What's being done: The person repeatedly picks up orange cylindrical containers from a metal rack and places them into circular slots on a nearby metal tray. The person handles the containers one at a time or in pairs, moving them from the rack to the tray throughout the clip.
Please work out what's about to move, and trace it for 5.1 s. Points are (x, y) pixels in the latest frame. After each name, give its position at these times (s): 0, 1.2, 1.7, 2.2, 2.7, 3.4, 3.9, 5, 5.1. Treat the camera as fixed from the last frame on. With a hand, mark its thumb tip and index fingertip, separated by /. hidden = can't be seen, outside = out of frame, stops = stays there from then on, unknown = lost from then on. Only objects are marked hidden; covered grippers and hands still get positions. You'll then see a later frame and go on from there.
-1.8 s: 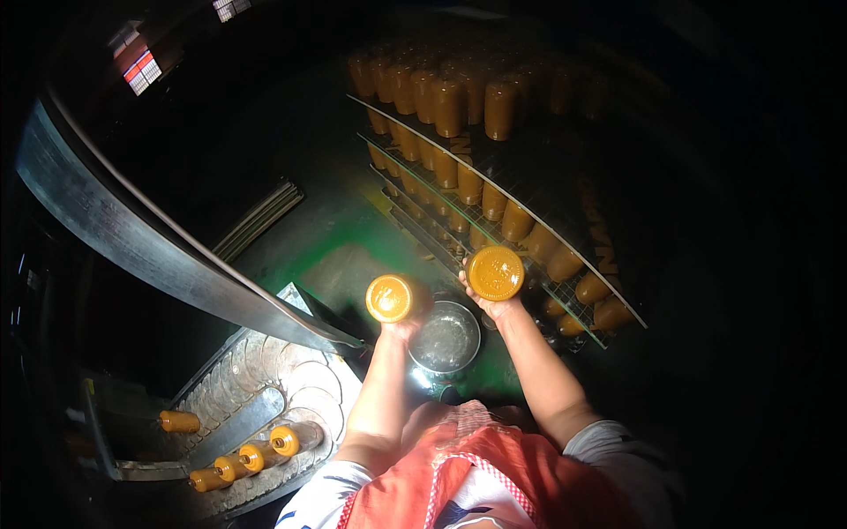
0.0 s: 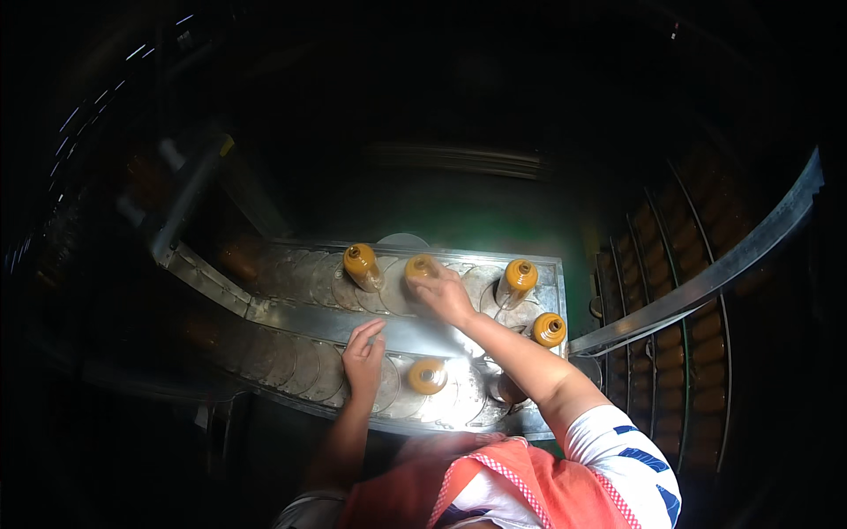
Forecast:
orange cylindrical bottle: hidden (761, 250) (755, 240) (748, 256) (659, 324) (632, 320) (633, 353) (506, 373) (463, 355)
orange cylindrical bottle: hidden (769, 254) (762, 238) (763, 260) (742, 308) (698, 324) (694, 368) (671, 451) (653, 419)
left hand: (383, 337)/(385, 324) (754, 247)/(757, 234) (755, 249)/(760, 239) (745, 248)/(745, 236) (657, 314)/(662, 314) (631, 315)/(643, 324) (642, 332)/(648, 337) (526, 361)/(545, 361) (476, 341)/(500, 347)
right hand: (424, 294)/(416, 280) (756, 373)/(756, 368) (756, 237)/(758, 228) (758, 257)/(766, 249) (751, 308)/(741, 302) (702, 330)/(689, 321) (705, 372)/(694, 356) (677, 441)/(674, 412) (656, 408)/(651, 387)

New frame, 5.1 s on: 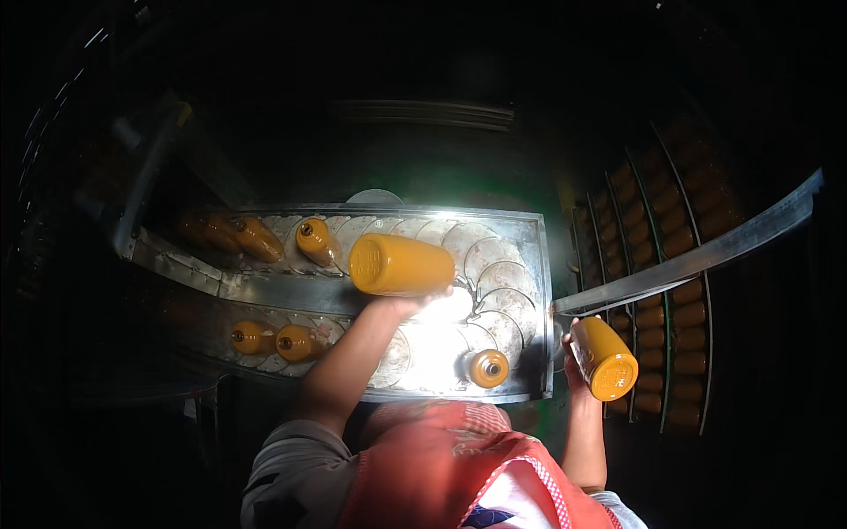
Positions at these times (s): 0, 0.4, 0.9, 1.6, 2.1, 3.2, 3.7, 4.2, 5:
orange cylindrical bottle: (401, 266) (371, 231) (357, 235) hidden hidden hidden hidden hidden hidden
orange cylindrical bottle: (603, 357) (437, 225) (406, 231) hidden hidden hidden hidden hidden hidden
orange cylindrical bottle: hidden hidden hidden (766, 273) (750, 248) (750, 244) (712, 304) (640, 287) (624, 301)
orange cylindrical bottle: (740, 265) (740, 265) (740, 265) (740, 265) (740, 265) (738, 309) (706, 302) (661, 290) (652, 336)
left hand: (415, 252)/(439, 260) (361, 220)/(357, 203) (350, 232)/(350, 221) (680, 310)/(683, 304) (743, 247)/(749, 236) (741, 245)/(748, 235) (699, 279)/(700, 283) (633, 286)/(643, 291) (630, 281)/(638, 288)
right hand: (608, 347)/(602, 324) (446, 226)/(452, 202) (428, 264)/(422, 246) (700, 369)/(703, 361) (720, 400)/(722, 396) (758, 310)/(762, 311) (740, 325)/(732, 313) (689, 304)/(678, 296) (680, 322)/(675, 314)

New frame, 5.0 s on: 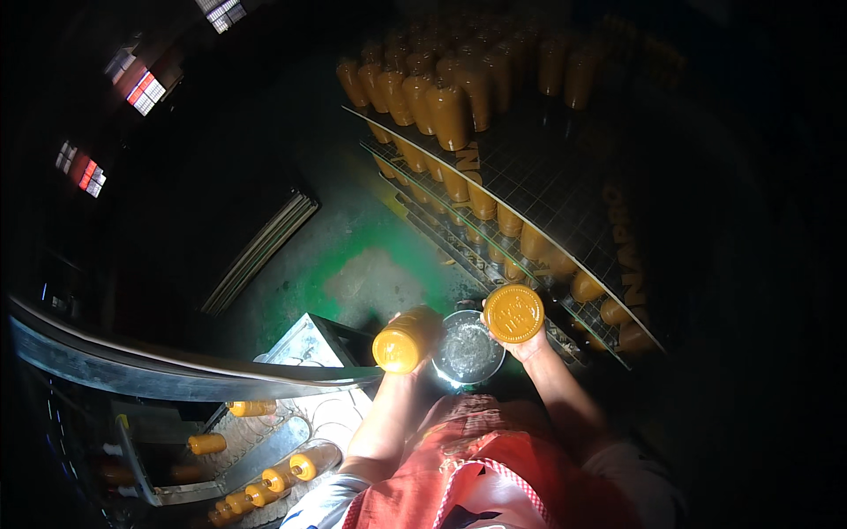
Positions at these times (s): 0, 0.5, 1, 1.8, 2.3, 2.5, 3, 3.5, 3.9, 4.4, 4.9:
orange cylindrical bottle: (406, 340) (419, 363) (438, 442) (197, 459) (203, 450) (203, 454) (203, 454) hidden hidden hidden hidden
orange cylindrical bottle: (513, 313) (514, 359) (561, 409) (382, 477) (226, 415) (227, 416) (234, 433) (234, 433) (234, 433) hidden hidden
left hand: (400, 311)/(413, 312) (408, 332)/(431, 333) (402, 416)/(426, 414) (177, 457)/(170, 457) (200, 457)/(193, 453) (244, 491)/(238, 478) (283, 480)/(274, 471) (273, 465)/(265, 460) (454, 390)/(458, 386) (471, 250)/(472, 249) (363, 283)/(368, 280)
right hand: (516, 288)/(494, 290) (522, 321)/(506, 330) (562, 405)/(542, 393) (355, 475)/(342, 453) (222, 427)/(212, 419) (224, 430)/(217, 423) (333, 470)/(321, 465) (541, 407)/(534, 399) (605, 325)/(599, 314) (493, 237)/(489, 237) (503, 227)/(497, 227)

